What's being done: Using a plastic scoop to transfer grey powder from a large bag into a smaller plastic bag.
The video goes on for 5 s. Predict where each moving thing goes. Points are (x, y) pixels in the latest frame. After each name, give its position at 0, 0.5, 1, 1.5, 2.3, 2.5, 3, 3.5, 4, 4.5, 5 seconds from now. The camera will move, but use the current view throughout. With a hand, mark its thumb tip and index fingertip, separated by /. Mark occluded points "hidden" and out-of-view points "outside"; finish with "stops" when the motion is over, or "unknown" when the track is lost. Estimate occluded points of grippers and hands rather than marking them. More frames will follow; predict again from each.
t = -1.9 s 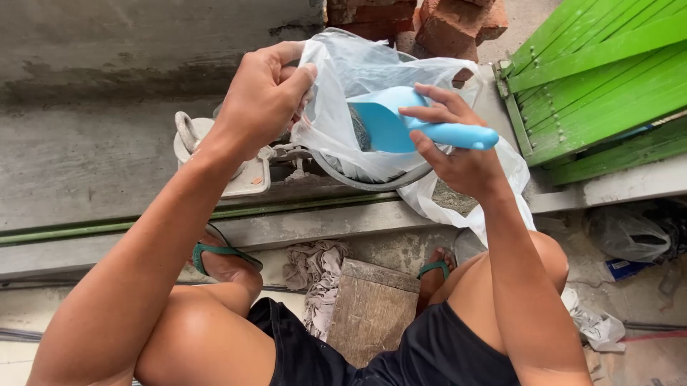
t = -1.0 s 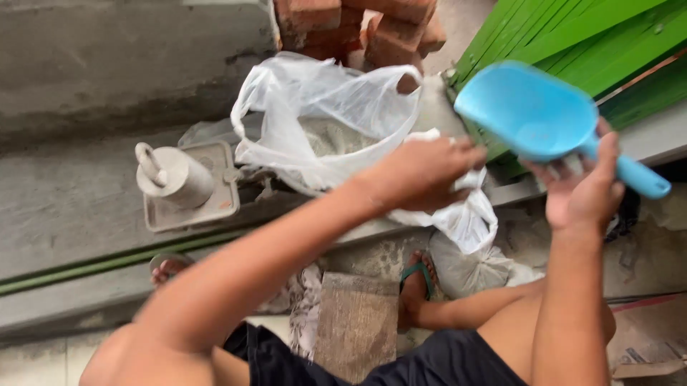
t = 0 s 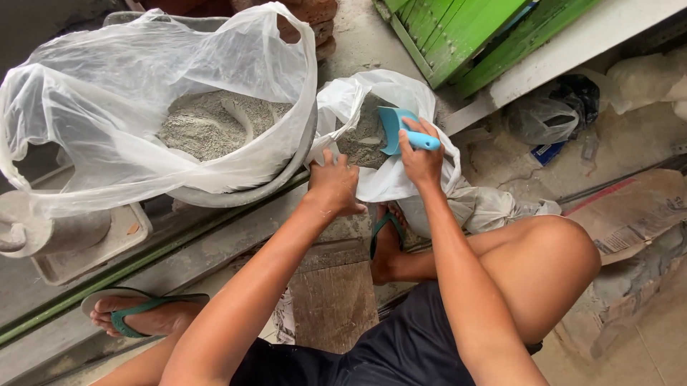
blue plastic scoop: (401, 132) (385, 135) (408, 133) (448, 111) (314, 54) (278, 81) (229, 96) (221, 84) (219, 82) (217, 119) (230, 117)
translucent plastic bag of powder: (182, 113) (182, 113) (182, 113) (182, 113) (180, 136) (162, 145) (184, 135) (201, 137) (202, 130) (209, 127) (213, 145)
white plastic bag of powder: (376, 134) (373, 134) (378, 133) (394, 172) (346, 175) stops
left hand: (366, 212)/(351, 175) (348, 180)/(349, 180) (361, 158)/(352, 136) (386, 124)/(393, 98) (97, 100)/(59, 85) (58, 78)/(77, 95) (134, 54)/(101, 10) (201, 141)/(147, 167) (181, 206)/(206, 214) (224, 50)/outside (260, 37)/outside
right hand: (402, 132)/(405, 120) (393, 137)/(395, 127) (439, 141)/(437, 133) (507, 119)/(490, 111) (410, 27)/(377, 27) (347, 52)/(327, 43) (277, 68)/(264, 54) (253, 52)/(250, 26) (247, 52)/(245, 17) (224, 98)/(222, 67) (241, 93)/(249, 54)

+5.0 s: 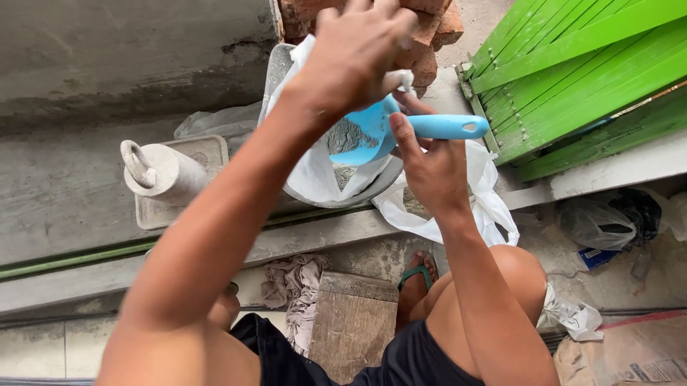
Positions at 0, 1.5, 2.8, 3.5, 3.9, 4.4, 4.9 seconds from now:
blue plastic scoop: (370, 131) (347, 138) (338, 154) (341, 153) (361, 138) (355, 131) (331, 130)
translucent plastic bag of powder: (333, 150) (309, 134) (318, 121) (319, 141) (325, 155) (322, 143) (312, 135)
left hand: (402, 83)/(402, 44) (224, 106)/(255, 52) (350, 45)/(326, 16) (359, 119)/(371, 119) (386, 70)/(395, 47) (268, 128)/(255, 151) (273, 100)/(272, 127)
right hand: (394, 116)/(398, 93) (358, 160)/(345, 141) (342, 179)/(320, 155) (340, 182)/(319, 153) (354, 154)/(342, 123) (346, 143)/(344, 113) (333, 134)/(336, 108)

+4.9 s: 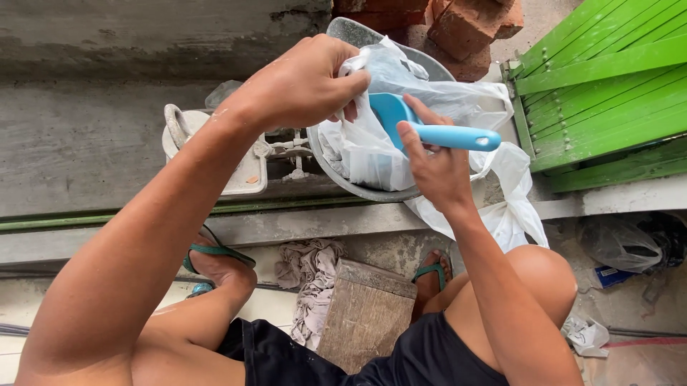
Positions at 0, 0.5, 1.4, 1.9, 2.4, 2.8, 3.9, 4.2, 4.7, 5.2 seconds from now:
blue plastic scoop: (399, 120) (413, 119) (457, 96) (454, 99) (600, 118) (599, 199) (511, 189) (514, 190) (516, 190) (526, 189)
translucent plastic bag of powder: (381, 123) (379, 124) (378, 123) (378, 123) (426, 114) stops
white plastic bag of powder: (483, 195) (483, 195) (483, 195) (483, 195) (483, 195) (499, 204) (491, 184) (467, 185) (484, 183) (476, 184)
left hand: (358, 81)/(352, 111) (359, 77)/(343, 111) (338, 65)/(330, 110) (330, 63)/(325, 108) (496, 59)/(464, 53) (476, 242)/(463, 226) (458, 193)/(455, 156) (421, 225)/(414, 212) (443, 180)/(422, 163) (424, 219)/(420, 166)
right hand: (403, 124)/(406, 97) (433, 113)/(433, 92) (517, 107)/(492, 101) (516, 111)/(491, 100) outside/(623, 118) (682, 223)/(619, 212) (554, 196)/(535, 204) (558, 196)/(538, 206) (559, 193)/(540, 198) (560, 194)/(557, 189)

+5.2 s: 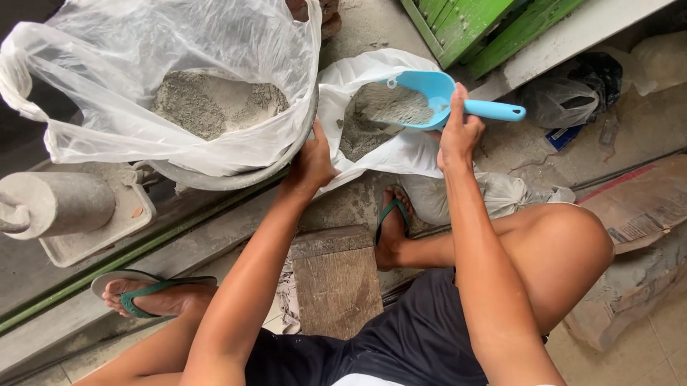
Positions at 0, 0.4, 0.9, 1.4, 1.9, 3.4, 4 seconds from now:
blue plastic scoop: (424, 101) (396, 107) (384, 130) (406, 106) (388, 108) (394, 98) (469, 69)
white plastic bag of powder: (374, 118) (383, 126) (387, 122) (392, 112) (406, 114) (395, 123) (363, 138)
left hand: (343, 174)/(314, 122) (348, 131)/(347, 73) (341, 116)/(344, 110) (387, 75)/(371, 37) (371, 71)/(338, 24) (395, 117)/(355, 57) (263, 123)/(278, 98)
right hand: (456, 92)/(455, 87) (418, 98)/(427, 80) (386, 127)/(390, 100) (399, 107)/(414, 82) (357, 109)/(358, 93) (396, 104)/(404, 79) (515, 69)/(522, 47)

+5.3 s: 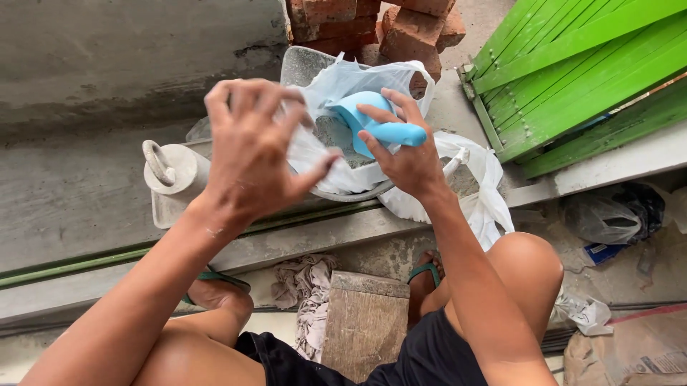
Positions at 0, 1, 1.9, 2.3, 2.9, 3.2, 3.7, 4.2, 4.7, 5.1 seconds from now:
blue plastic scoop: (370, 121) (356, 128) (384, 106) (386, 104) (384, 106) (390, 101) (414, 85) (565, 114) (529, 186) (485, 174)
translucent plastic bag of powder: (343, 129) (343, 138) (328, 139) (326, 137) (326, 138) (327, 137) (332, 123) stops
white plastic bag of powder: (456, 188) (456, 188) (456, 188) (456, 188) (456, 188) (456, 188) (456, 188) (456, 188) (454, 179) (437, 181)
left hand: (340, 154)/(302, 121) (308, 138)/(310, 129) (278, 110)/(274, 114) (257, 93)/(256, 96) (256, 89)/(257, 101) (262, 90)/(243, 81) (320, 104)/(283, 37) (472, 53)/outside (486, 254)/(490, 236) (478, 248)/(487, 238)
right hand: (363, 132)/(361, 107) (365, 125)/(367, 103) (433, 100)/(425, 88) (441, 101)/(431, 89) (442, 103)/(430, 91) (450, 102)/(438, 89) (491, 94)/(466, 75) (651, 148)/(593, 124) (587, 183)/(572, 190) (514, 171)/(512, 166)

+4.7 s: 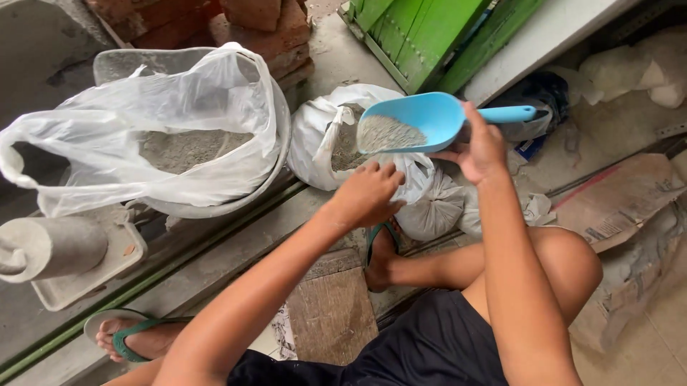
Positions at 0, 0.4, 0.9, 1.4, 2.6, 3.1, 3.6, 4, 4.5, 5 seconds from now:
blue plastic scoop: (424, 122) (383, 123) (378, 105) (367, 138) (364, 138) (370, 138) (375, 137) (377, 126) (387, 119) (408, 97)
white plastic bag of powder: (349, 142) (348, 143) (351, 142) (342, 128) (367, 132) (365, 134) (374, 135) (364, 140) (356, 148) (358, 150)
left hand: (401, 207)/(399, 188) (406, 196)/(412, 183) (430, 156)/(432, 158) (411, 160)/(407, 164) (327, 134)/(333, 96) (326, 124)/(331, 88) (326, 124)/(328, 83) (325, 105)/(331, 68) (328, 105)/(334, 76) (317, 99)/(322, 79)
right hand: (470, 102)/(465, 112) (406, 111)/(406, 105) (390, 93)/(393, 76) (364, 132)/(359, 118) (372, 134)/(378, 123) (386, 135)/(391, 128) (401, 133)/(399, 127) (416, 121)/(406, 119) (432, 120)/(421, 126) (462, 99)/(444, 109)

